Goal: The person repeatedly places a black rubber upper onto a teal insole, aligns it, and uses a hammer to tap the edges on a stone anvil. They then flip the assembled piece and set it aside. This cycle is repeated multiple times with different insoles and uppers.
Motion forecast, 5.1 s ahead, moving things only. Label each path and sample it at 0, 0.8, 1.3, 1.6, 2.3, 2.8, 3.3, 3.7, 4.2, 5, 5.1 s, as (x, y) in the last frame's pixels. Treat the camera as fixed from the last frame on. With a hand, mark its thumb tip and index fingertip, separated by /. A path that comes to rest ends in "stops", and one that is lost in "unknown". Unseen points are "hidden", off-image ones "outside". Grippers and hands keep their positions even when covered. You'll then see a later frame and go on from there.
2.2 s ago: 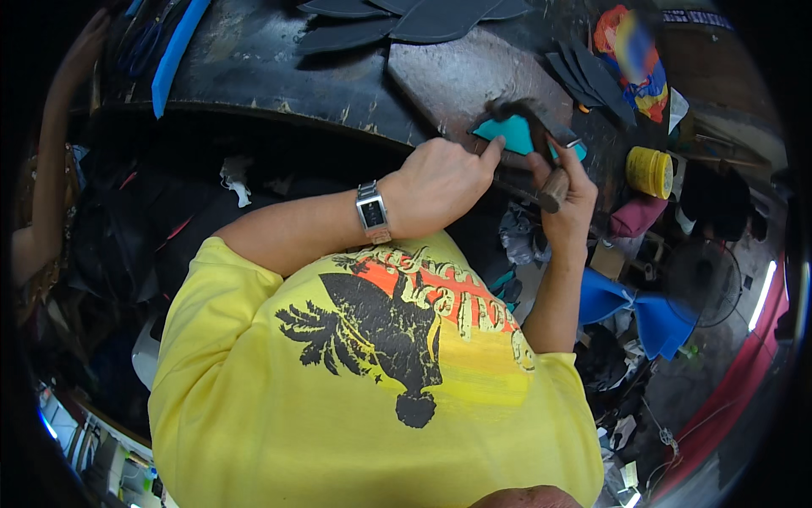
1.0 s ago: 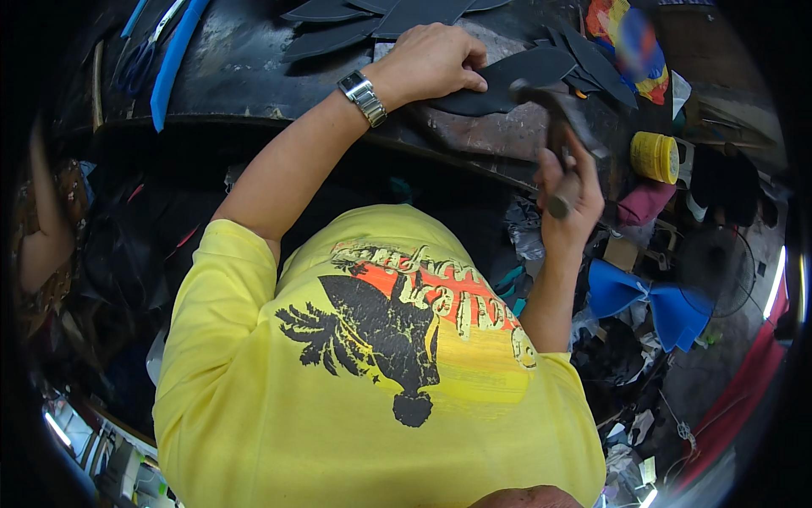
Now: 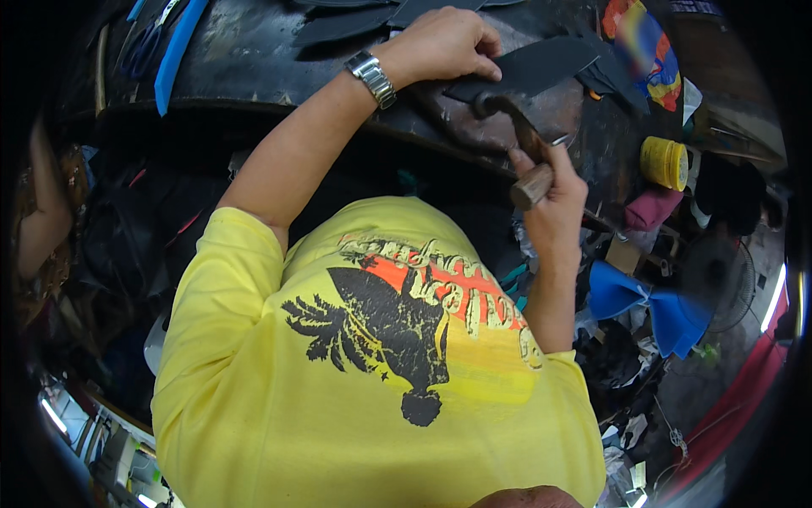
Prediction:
cobbler's hammer: (524, 128) (543, 144) (599, 206) (599, 206) (599, 162) (595, 133) (545, 121) (607, 148) (610, 169) stops
wooden-handled awl: (533, 185) (548, 196) (578, 171) (564, 166) (597, 186) (574, 202) (547, 179) (594, 176) (563, 133) (554, 139) (557, 140)
black and teal shoe piece: (523, 69) (522, 70) (552, 93) (553, 93) (533, 71) (536, 67) (536, 63) (536, 66) (536, 46) outside outside
black and teal shoe piece: (429, 5) (429, 5) (429, 5) (429, 5) (429, 5) (429, 5) (429, 5) (429, 5) (429, 5) outside outside
left hand: (494, 72)/(483, 58) (500, 76)/(489, 57) (529, 102)/(529, 84) (527, 117)/(527, 80) (510, 84)/(523, 45) (501, 71)/(527, 42) (498, 67)/(527, 38) (501, 75)/(522, 43) (495, 43)/(514, 13) (443, 32)/outside (440, 25)/outside
right hand: (511, 152)/(523, 135) (528, 164)/(540, 156) (548, 145)/(573, 131) (536, 136)/(563, 131) (591, 177)/(612, 168) (570, 167)/(595, 137) (534, 151)/(552, 123) (604, 173)/(617, 148) (552, 93)/(554, 82) (544, 101)/(552, 89) (548, 101)/(555, 90)

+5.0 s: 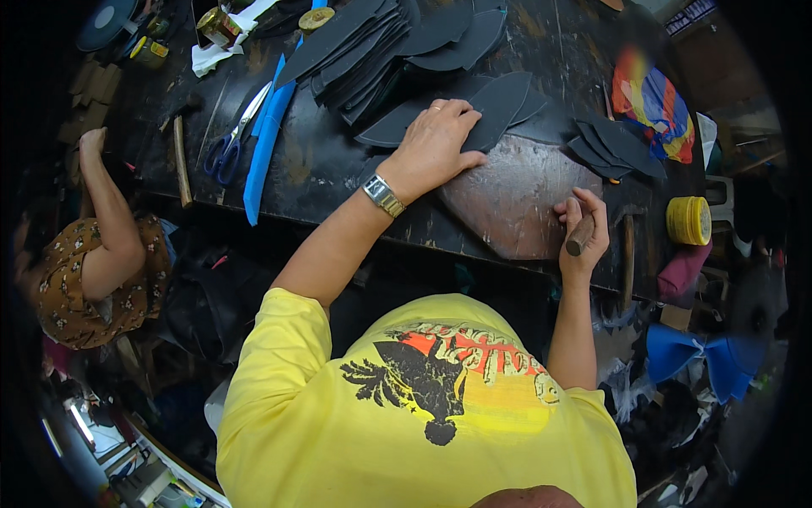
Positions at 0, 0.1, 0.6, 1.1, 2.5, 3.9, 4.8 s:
wooden-handled awl: (580, 235) (582, 235) (628, 276) (602, 237) (590, 240) (571, 250) (565, 254)
black and teal shoe piece: (492, 110) (492, 109) (535, 187) (534, 196) (535, 238) stops
left hand: (478, 154)/(477, 114) (474, 148)/(476, 116) (531, 196)/(530, 172) (516, 220)/(514, 201) (512, 223)/(524, 216) (510, 223)/(519, 212) (508, 228)/(513, 216)
right hand: (568, 201)/(574, 188) (571, 202)/(576, 189) (607, 225)/(596, 214) (587, 223)/(593, 205) (561, 215)/(566, 222) (540, 222)/(546, 227) (537, 225)/(543, 229)

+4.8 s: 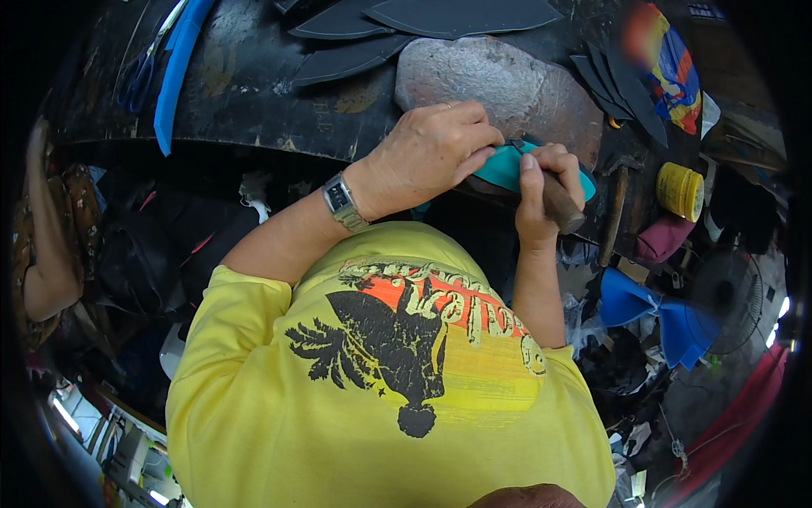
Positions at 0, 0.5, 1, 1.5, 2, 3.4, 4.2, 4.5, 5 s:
wooden-handled awl: (554, 198) (558, 199) (558, 200) (543, 197) (543, 199) (534, 201) (539, 198) (538, 197) (548, 191)
left hand: (487, 154)/(496, 140) (480, 156)/(490, 142) (480, 155)/(488, 142) (472, 155)/(478, 140) (474, 160)/(482, 145) (461, 167)/(468, 151) (451, 173)/(462, 161) stops
right hand: (524, 156)/(531, 163) (523, 156)/(531, 163) (521, 157)/(527, 163) (508, 156)/(518, 161) (509, 159)/(516, 165) (496, 162)/(505, 168) (493, 166)/(503, 169) (490, 171)/(501, 173) (508, 162)/(513, 157)

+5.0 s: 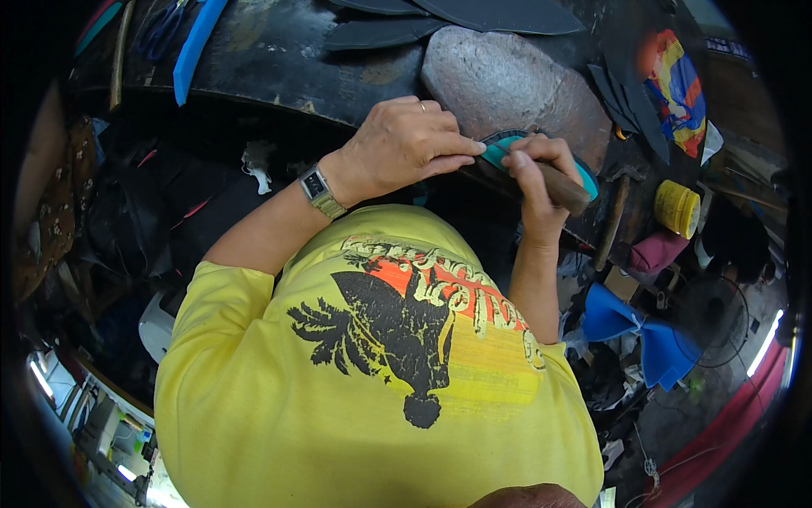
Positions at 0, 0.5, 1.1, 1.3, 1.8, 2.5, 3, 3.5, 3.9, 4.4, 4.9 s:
cobbler's hammer: (618, 208) (622, 193) (547, 150) (571, 155) (537, 157) (589, 166) (675, 221) (557, 152) (534, 157) (530, 161) (624, 178)
wooden-handled awl: (556, 185) (617, 225) (557, 224) (572, 252) (555, 234) (593, 231) (632, 298) (545, 227) (536, 229) (537, 250) (598, 275)
black and teal shoe piece: (528, 156) (538, 166) (531, 159) (533, 160) (528, 165) (551, 187) (565, 94) (560, 96) (555, 92) (562, 88) (552, 97)
left hand: (464, 162)/(476, 147) (482, 179)/(512, 145) (476, 205)/(511, 164) (472, 206)/(509, 163) (472, 206)/(510, 163) (522, 196)/(541, 172) (547, 95)/(556, 71) (532, 92)/(531, 77) (528, 92)/(520, 77) (529, 90)/(514, 73) (531, 94)/(533, 78)
right hand: (520, 154)/(524, 149) (612, 208)/(627, 213) (532, 198)/(552, 163) (535, 198)/(558, 168) (517, 206)/(534, 177) (569, 203)/(585, 185) (627, 248)/(651, 230) (538, 196)/(565, 166) (515, 199)/(544, 160) (509, 207)/(531, 168) (566, 215)/(606, 182)

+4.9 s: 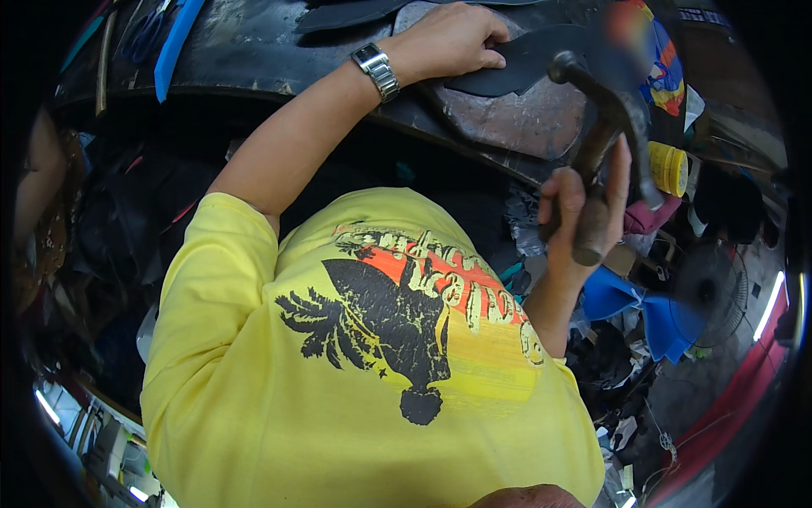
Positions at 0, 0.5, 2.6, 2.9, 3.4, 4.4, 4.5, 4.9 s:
cobbler's hammer: (604, 127) (605, 150) (609, 151) (602, 162) (544, 127) (601, 134) (536, 129) (531, 127)
wooden-handled awl: (591, 229) (594, 194) (596, 170) (600, 190) (546, 185) (587, 221) (535, 188) (533, 187)
black and teal shoe piece: outside outside (534, 105) (520, 122) (517, 131) (515, 131) (512, 130) (507, 131)
left hand: (501, 60)/(502, 46) (501, 64)/(503, 44) (510, 61)/(510, 52) (485, 97)/(482, 87) (484, 113)/(492, 102) (465, 114)/(478, 106) stops
right hand: (550, 170)/(586, 135) (585, 174)/(604, 159) (581, 137)/(601, 126) (599, 193)/(616, 167) (524, 161)/(544, 132) (555, 169)/(585, 140) (528, 165)/(548, 136) (526, 162)/(543, 131)

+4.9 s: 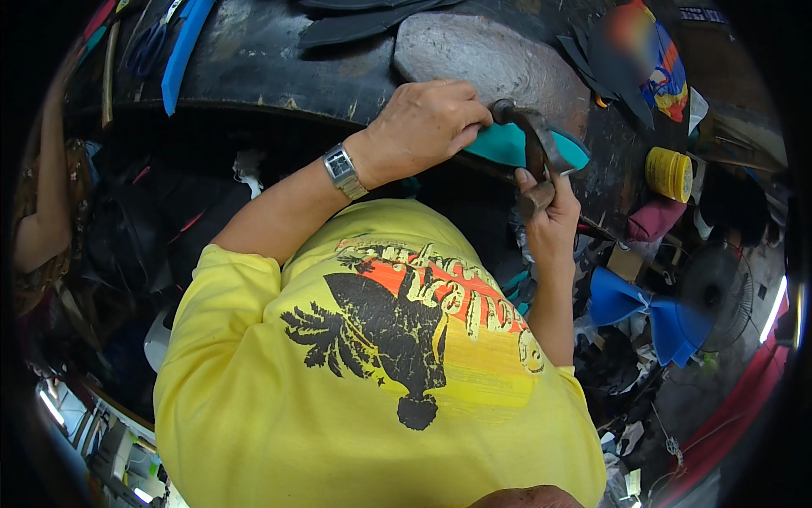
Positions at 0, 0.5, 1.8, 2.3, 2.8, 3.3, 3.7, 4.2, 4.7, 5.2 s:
cobbler's hammer: (534, 140) (548, 140) (566, 135) (578, 132) (536, 134) (586, 132) (574, 131) (592, 128) (578, 141) (550, 135)
wooden-handled awl: (537, 198) (559, 206) (560, 206) (579, 209) (542, 194) (585, 212) (576, 205) (598, 211) (572, 220) (563, 203)
right hand: (531, 173)/(547, 142) (536, 177)/(553, 150) (534, 171)/(553, 148) (547, 163)/(565, 139) (526, 167)/(541, 147) (538, 164)/(553, 145) (545, 158)/(560, 140) (563, 162)/(575, 145) (546, 168)/(559, 149) (543, 169)/(557, 149)

